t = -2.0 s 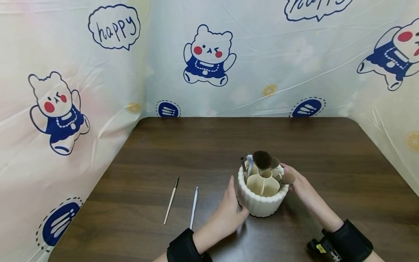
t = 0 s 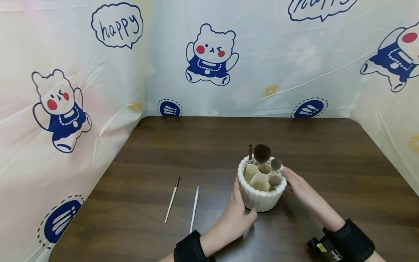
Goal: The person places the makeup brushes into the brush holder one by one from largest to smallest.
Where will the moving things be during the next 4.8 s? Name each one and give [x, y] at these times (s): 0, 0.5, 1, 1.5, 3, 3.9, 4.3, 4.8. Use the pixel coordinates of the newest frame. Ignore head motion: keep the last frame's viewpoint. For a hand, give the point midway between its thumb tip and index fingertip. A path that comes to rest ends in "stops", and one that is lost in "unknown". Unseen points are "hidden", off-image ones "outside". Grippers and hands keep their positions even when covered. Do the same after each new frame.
thin cream makeup brush with dark tip: [172, 199] [172, 199] [172, 199] [172, 199] hidden [178, 183] [179, 183] [181, 176]
left hand: [239, 192] [235, 186] [237, 187] [238, 190] [188, 175] [172, 182] [172, 184] [176, 175]

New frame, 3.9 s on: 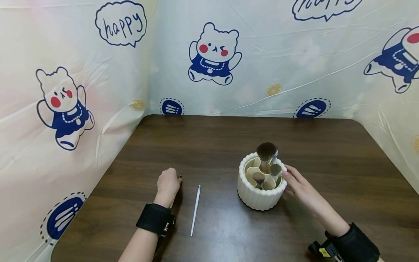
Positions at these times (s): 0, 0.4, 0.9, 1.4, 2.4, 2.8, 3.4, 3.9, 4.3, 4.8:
thin cream makeup brush with dark tip: [180, 182] [181, 182] [183, 175] [194, 167] [241, 153] [246, 159] [251, 160] [252, 159] [252, 160] [249, 164]
left hand: [173, 181] [174, 182] [178, 174] [190, 149] [228, 144] [234, 152] [239, 160] [242, 164] [242, 165] [237, 164]

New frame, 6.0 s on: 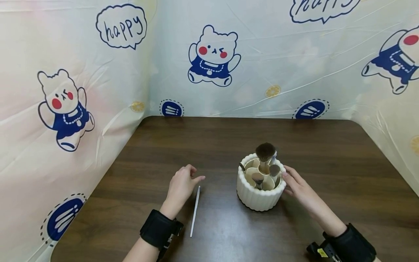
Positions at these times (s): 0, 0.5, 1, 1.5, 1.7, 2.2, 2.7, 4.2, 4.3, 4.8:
thin lavender makeup brush: [195, 211] [195, 211] [196, 211] [195, 211] [195, 211] [192, 205] [195, 195] [225, 161] [228, 163] [237, 166]
left hand: [194, 176] [194, 189] [194, 192] [194, 195] [194, 195] [194, 188] [193, 175] [212, 152] [215, 153] [224, 156]

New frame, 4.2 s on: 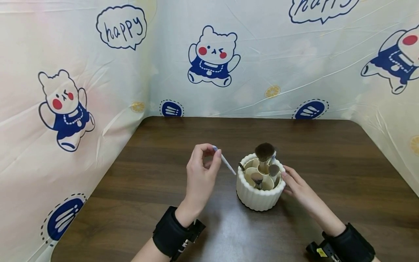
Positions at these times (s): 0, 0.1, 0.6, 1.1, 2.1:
thin lavender makeup brush: [225, 161] [228, 162] [236, 166] [244, 174] [250, 179]
left hand: [212, 151] [215, 153] [223, 156] [234, 167] [242, 178]

